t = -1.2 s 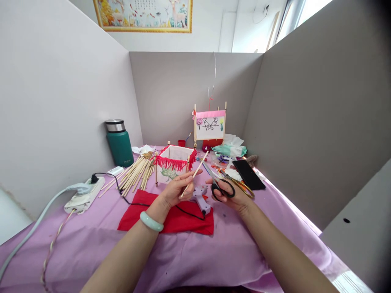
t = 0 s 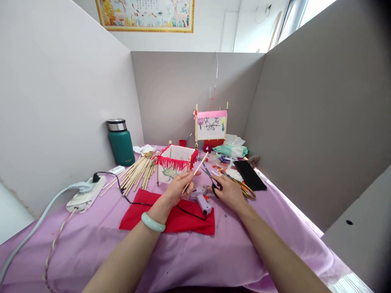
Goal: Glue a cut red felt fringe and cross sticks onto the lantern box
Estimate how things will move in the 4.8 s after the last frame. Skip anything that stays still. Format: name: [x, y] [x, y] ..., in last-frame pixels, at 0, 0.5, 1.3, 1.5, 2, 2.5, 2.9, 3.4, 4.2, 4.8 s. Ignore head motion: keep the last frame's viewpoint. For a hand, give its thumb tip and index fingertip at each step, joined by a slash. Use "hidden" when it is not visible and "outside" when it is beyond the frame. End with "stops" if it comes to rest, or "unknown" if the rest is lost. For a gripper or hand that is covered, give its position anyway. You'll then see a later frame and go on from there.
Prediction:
black-handled scissors: [212, 180] [210, 181] [210, 180] [209, 179] [204, 185] [204, 186] [210, 182] [206, 185] [206, 186] [207, 190]
left hand: [195, 175]/[202, 174] [197, 177]/[201, 174] [198, 178]/[202, 171] [198, 177]/[200, 169] [202, 180]/[196, 182] [201, 180]/[197, 183] [197, 175]/[196, 172] [184, 168]/[185, 173] stops
right hand: [209, 186]/[211, 176] [209, 187]/[208, 176] [211, 183]/[210, 177] [207, 185]/[210, 177] [205, 190]/[204, 182] [206, 189]/[204, 182] [216, 185]/[210, 178] [214, 189]/[207, 182] [213, 191]/[206, 184] [205, 197]/[204, 191]

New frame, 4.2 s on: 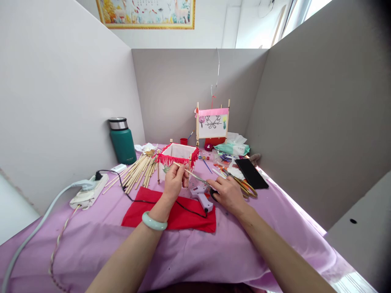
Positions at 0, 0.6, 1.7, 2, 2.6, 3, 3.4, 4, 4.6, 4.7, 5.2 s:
black-handled scissors: [207, 184] [209, 188] [207, 187] [207, 186] [208, 187] [209, 190] [216, 186] [219, 181] stops
left hand: [186, 165]/[186, 171] [185, 165]/[184, 171] [189, 166]/[187, 171] [187, 166]/[187, 170] [188, 166]/[187, 170] [187, 166]/[187, 171] [186, 166]/[187, 170] [179, 164]/[182, 167] [179, 166]/[184, 171] [178, 166]/[183, 171] [181, 162]/[185, 167]
right hand: [214, 189]/[207, 182] [206, 195]/[205, 189] [205, 193]/[205, 185] [205, 194]/[204, 183] [206, 192]/[206, 185] [206, 196]/[206, 192] [210, 188]/[209, 182] [220, 184]/[224, 174] [225, 190]/[221, 177] [224, 191]/[221, 177] [193, 192]/[196, 199]

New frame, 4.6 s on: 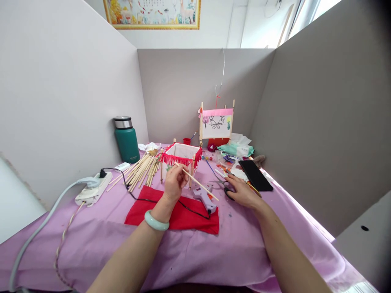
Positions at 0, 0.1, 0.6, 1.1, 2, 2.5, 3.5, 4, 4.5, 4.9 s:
thin wooden stick: [197, 181] [196, 182] [189, 174] [188, 147] [185, 149] [184, 149] [185, 154] [190, 158] [190, 156] [189, 153]
left hand: [182, 166]/[187, 171] [181, 166]/[186, 171] [184, 162]/[188, 167] [156, 137]/[159, 136] [175, 146]/[176, 140] [175, 147]/[177, 141] [176, 138]/[176, 137] [187, 156]/[193, 158] [189, 157]/[194, 159] [191, 156]/[193, 159]
right hand: [228, 191]/[224, 178] [227, 192]/[224, 177] [196, 192]/[199, 199] [191, 151]/[196, 154] [186, 153]/[189, 153] [183, 155]/[188, 154] [185, 155]/[187, 156] [190, 154]/[191, 154] [189, 154]/[191, 155] [192, 149]/[197, 156]

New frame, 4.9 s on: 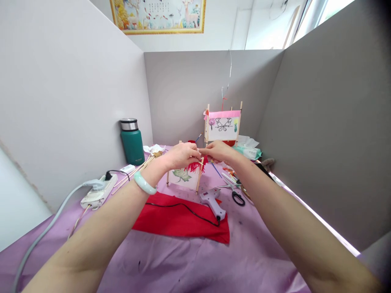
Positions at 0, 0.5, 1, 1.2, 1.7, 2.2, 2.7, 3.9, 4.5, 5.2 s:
thin wooden stick: [196, 156] [196, 142] [210, 178] [209, 195] [203, 195] [204, 192] [199, 185] [201, 192] stops
black-handled scissors: [233, 190] [233, 190] [236, 186] [232, 182] [226, 176] stops
large gold-handled scissors: [246, 193] [246, 193] [246, 189] [246, 188] [246, 185] [246, 186] [254, 190] [236, 200] stops
left hand: [198, 160]/[200, 162] [202, 141]/[204, 141] [225, 172]/[222, 176] [226, 189]/[224, 192] [222, 192]/[223, 195] [222, 185]/[224, 189] [217, 173]/[215, 176] [216, 183]/[218, 185] [215, 183]/[215, 187] [218, 184]/[219, 188]
right hand: [199, 152]/[205, 159] [236, 182]/[237, 185] [238, 190]/[239, 189] [233, 186]/[234, 186] [245, 187]/[250, 188] [248, 189]/[250, 182] [242, 189]/[238, 177] [225, 212]/[226, 191] [226, 209]/[227, 197] [226, 206]/[227, 194]

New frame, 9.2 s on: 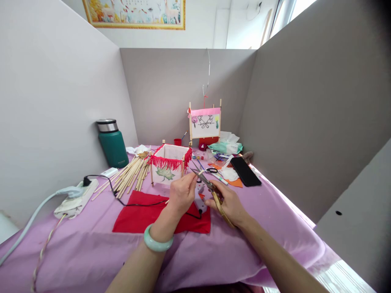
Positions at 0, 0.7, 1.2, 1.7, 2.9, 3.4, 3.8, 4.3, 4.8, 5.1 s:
thin wooden stick: [184, 187] [179, 187] [181, 188] [182, 186] [195, 172] [190, 175] [192, 177] [189, 133] [168, 140] [170, 145]
large gold-handled scissors: [213, 192] [218, 195] [226, 196] [230, 193] [226, 195] stops
left hand: [196, 178]/[200, 179] [194, 179]/[197, 177] [195, 181]/[197, 182] [195, 180]/[197, 179] [186, 169]/[184, 167] [194, 173]/[196, 171] [193, 172]/[193, 173] [167, 165]/[169, 161] unknown
right hand: [205, 201]/[207, 184] [214, 203]/[208, 196] [236, 187]/[211, 200] [228, 201]/[232, 196] [219, 169]/[217, 173] [204, 181]/[201, 180] [202, 182]/[198, 182] [191, 147]/[190, 153] [170, 145]/[172, 149] [172, 150]/[174, 153]

